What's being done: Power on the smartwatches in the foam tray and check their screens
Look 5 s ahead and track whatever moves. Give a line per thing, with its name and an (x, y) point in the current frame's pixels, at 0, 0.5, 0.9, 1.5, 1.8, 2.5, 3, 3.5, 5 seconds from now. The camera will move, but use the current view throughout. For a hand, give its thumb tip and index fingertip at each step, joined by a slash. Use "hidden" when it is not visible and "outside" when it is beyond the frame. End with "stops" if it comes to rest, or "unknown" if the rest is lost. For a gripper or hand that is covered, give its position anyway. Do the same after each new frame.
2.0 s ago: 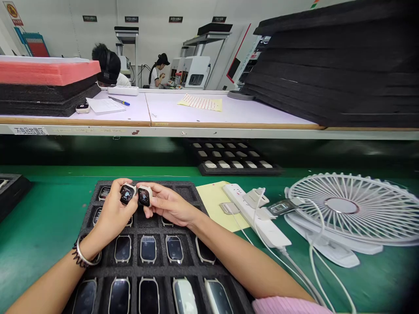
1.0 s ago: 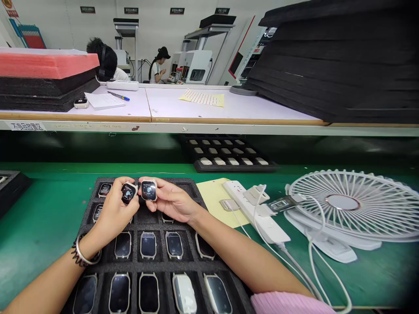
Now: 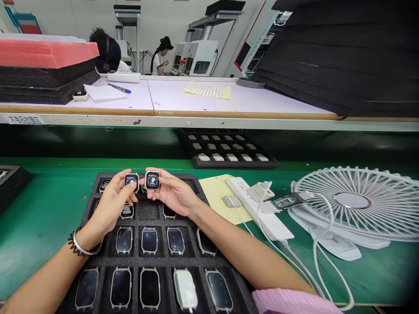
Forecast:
silver smartwatch: (153, 180) (151, 183) (152, 184) (152, 184) (152, 183) (151, 186) stops
left hand: (138, 182)/(132, 172) (135, 180)/(134, 176) (137, 186)/(134, 180) (140, 190)/(135, 181) (140, 191)/(135, 178) (140, 191)/(133, 177) (135, 188)/(131, 175) (136, 190)/(133, 176) (137, 191)/(136, 178)
right hand: (155, 177)/(147, 171) (153, 185)/(146, 174) (151, 190)/(147, 178) (150, 189)/(147, 178) (150, 191)/(147, 173) (152, 176)/(147, 178) stops

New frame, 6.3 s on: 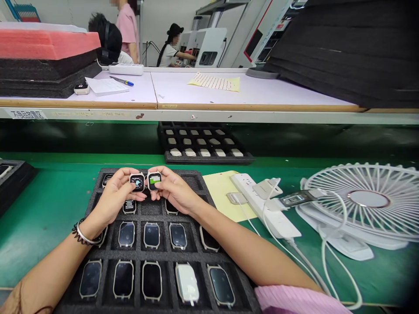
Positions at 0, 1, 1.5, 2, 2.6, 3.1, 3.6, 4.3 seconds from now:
silver smartwatch: (137, 182) (138, 183) (139, 184) (137, 183) (136, 180) (131, 182) (114, 194) (134, 149)
silver smartwatch: (155, 181) (154, 182) (155, 183) (153, 182) (152, 180) (147, 246) (218, 173) (165, 151)
right hand: (153, 186)/(150, 173) (152, 190)/(150, 174) (149, 183)/(149, 176) (152, 187)/(149, 175) (153, 188)/(148, 174) (155, 265)/(130, 213) (225, 199)/(196, 143) (165, 149)/(161, 139)

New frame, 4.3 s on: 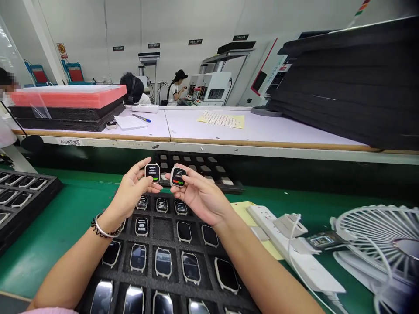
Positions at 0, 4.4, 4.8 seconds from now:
silver smartwatch: (153, 173) (153, 217) (145, 209)
silver smartwatch: (179, 176) hidden (165, 210)
left hand: (155, 176)/(151, 158) (147, 204)/(156, 201) (144, 203)/(147, 196)

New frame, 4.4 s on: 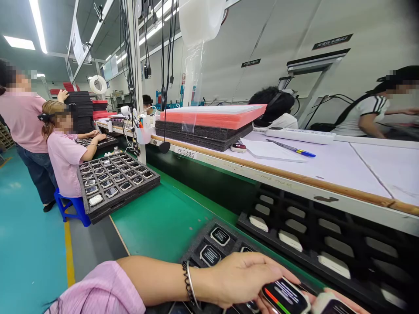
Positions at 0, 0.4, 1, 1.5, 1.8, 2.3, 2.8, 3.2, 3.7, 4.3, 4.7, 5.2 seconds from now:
silver smartwatch: (285, 298) (275, 275) (286, 272) (286, 273) (287, 274) (294, 286) (291, 284) (285, 268) (387, 197) hidden (323, 264) (305, 275)
silver smartwatch: hidden (328, 313) (340, 308) (341, 309) (339, 308) outside outside (334, 301) outside hidden (403, 309) (365, 313)
left hand: (282, 270)/(300, 280) (281, 266)/(278, 258) (303, 297)/(288, 256) (304, 298)/(289, 258) (305, 300)/(290, 260) (302, 290)/(292, 269) (294, 287)/(291, 268) (285, 263)/(283, 250) (418, 229)/(403, 162) unknown

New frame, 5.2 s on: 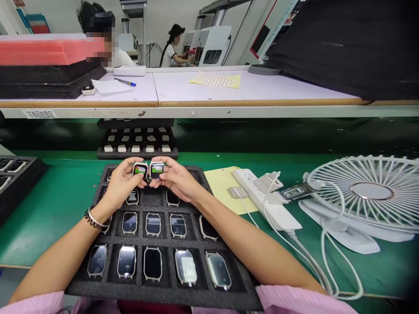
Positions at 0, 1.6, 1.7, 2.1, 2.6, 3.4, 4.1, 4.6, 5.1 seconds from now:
silver smartwatch: (140, 171) hidden (143, 208) (151, 188) (158, 185) (154, 192) (151, 198) stops
silver smartwatch: (156, 170) hidden (196, 213) (174, 189) (195, 171) (192, 176) stops
silver smartwatch: (173, 198) (173, 198) (173, 198) (173, 198) (173, 198) (176, 198) (130, 170) (132, 181) (134, 181)
silver smartwatch: (197, 197) (197, 197) (197, 197) (197, 197) (197, 197) (197, 197) (153, 177) (150, 184) (152, 181)

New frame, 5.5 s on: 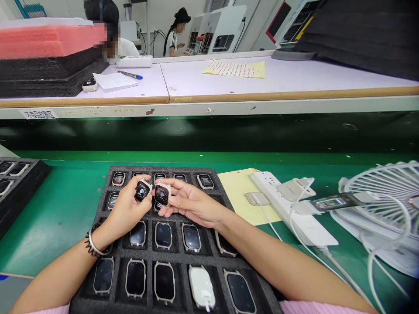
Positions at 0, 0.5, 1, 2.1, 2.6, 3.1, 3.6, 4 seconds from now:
silver smartwatch: (162, 194) (162, 194) (163, 196) (165, 193) (166, 190) (168, 183) (169, 185) (170, 187)
left hand: (152, 194)/(150, 179) (151, 194)/(150, 177) (151, 196)/(152, 179) (150, 196)/(150, 178) (150, 192)/(147, 176) (149, 184)/(147, 172) (152, 192)/(150, 181) (154, 194)/(152, 182)
right hand: (168, 199)/(155, 183) (168, 199)/(156, 183) (170, 201)/(157, 185) (173, 198)/(159, 181) (173, 195)/(159, 181) (172, 183)/(163, 170) (169, 191)/(165, 177) (169, 187)/(165, 178)

